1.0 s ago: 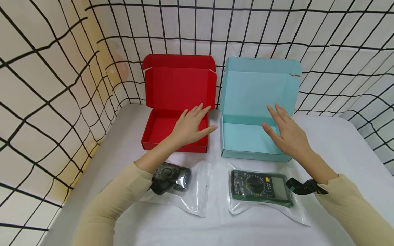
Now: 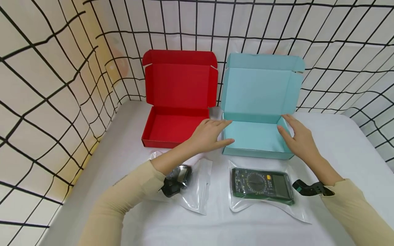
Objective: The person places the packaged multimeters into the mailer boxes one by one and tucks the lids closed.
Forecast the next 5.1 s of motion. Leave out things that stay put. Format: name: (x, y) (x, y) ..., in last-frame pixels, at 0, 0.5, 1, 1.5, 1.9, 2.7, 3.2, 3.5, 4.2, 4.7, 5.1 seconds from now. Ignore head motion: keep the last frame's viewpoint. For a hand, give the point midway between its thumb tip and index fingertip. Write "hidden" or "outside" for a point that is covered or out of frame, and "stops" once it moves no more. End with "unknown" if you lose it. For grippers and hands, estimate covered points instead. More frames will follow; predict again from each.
large green multimeter in clear bag: (262, 186) (262, 186) (262, 186) (262, 186) (264, 185) (264, 186) (264, 185) (262, 181) (262, 166) (261, 156) (259, 143)
left hand: (235, 132) (246, 150) (258, 166) (262, 185) (255, 185) (254, 187) (253, 188) (252, 184) (253, 168) (252, 157) (251, 144)
right hand: (282, 121) (292, 127) (291, 134) stops

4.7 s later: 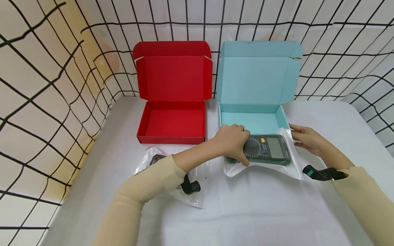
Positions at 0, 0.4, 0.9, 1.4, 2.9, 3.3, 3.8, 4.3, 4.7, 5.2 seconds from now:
large green multimeter in clear bag: (259, 149) (257, 135) (256, 125) (252, 121) (251, 124) stops
left hand: (249, 150) (248, 137) (250, 126) (247, 121) (245, 125) (245, 123) (246, 122) (234, 103) (223, 82) (223, 85)
right hand: (288, 126) (288, 127) (289, 127) (289, 127) (288, 127) (288, 127) (289, 127) (289, 126) (304, 102) (301, 86)

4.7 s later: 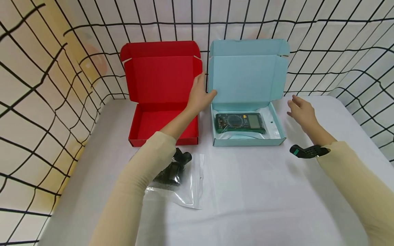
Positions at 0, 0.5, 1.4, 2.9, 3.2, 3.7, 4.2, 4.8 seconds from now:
light blue mailer box: (245, 108) (245, 107) (247, 107) (250, 110) (252, 113) (251, 121) (249, 125) (248, 128)
left hand: (213, 82) (214, 85) (217, 83) (216, 94) (218, 97) (222, 108) (221, 121) (219, 128)
right hand: (293, 98) (290, 83) (290, 88) (297, 96) (299, 101) (295, 110) (290, 127) (288, 134)

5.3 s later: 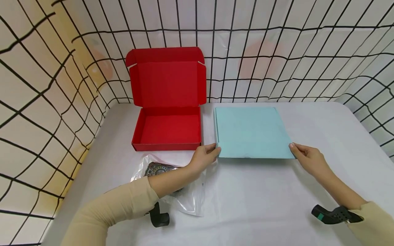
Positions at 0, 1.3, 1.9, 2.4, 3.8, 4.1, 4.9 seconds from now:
left hand: (221, 145) (221, 146) (222, 131) stops
right hand: (294, 145) (293, 145) (284, 141) (285, 143) (284, 145) stops

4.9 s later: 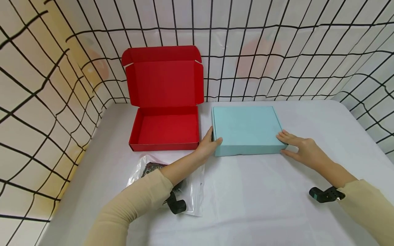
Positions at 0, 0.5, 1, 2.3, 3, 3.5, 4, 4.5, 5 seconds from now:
left hand: (220, 132) (219, 131) (220, 131) (219, 131) (226, 138) stops
right hand: (282, 145) (282, 145) (281, 144) (281, 127) stops

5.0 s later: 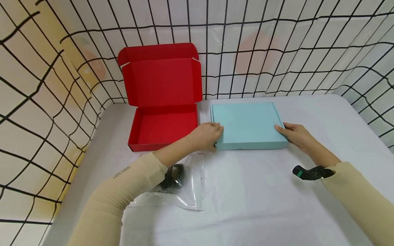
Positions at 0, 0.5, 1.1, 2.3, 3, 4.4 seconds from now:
left hand: (223, 138) (222, 139) (220, 138) (199, 152) (178, 167) (169, 177)

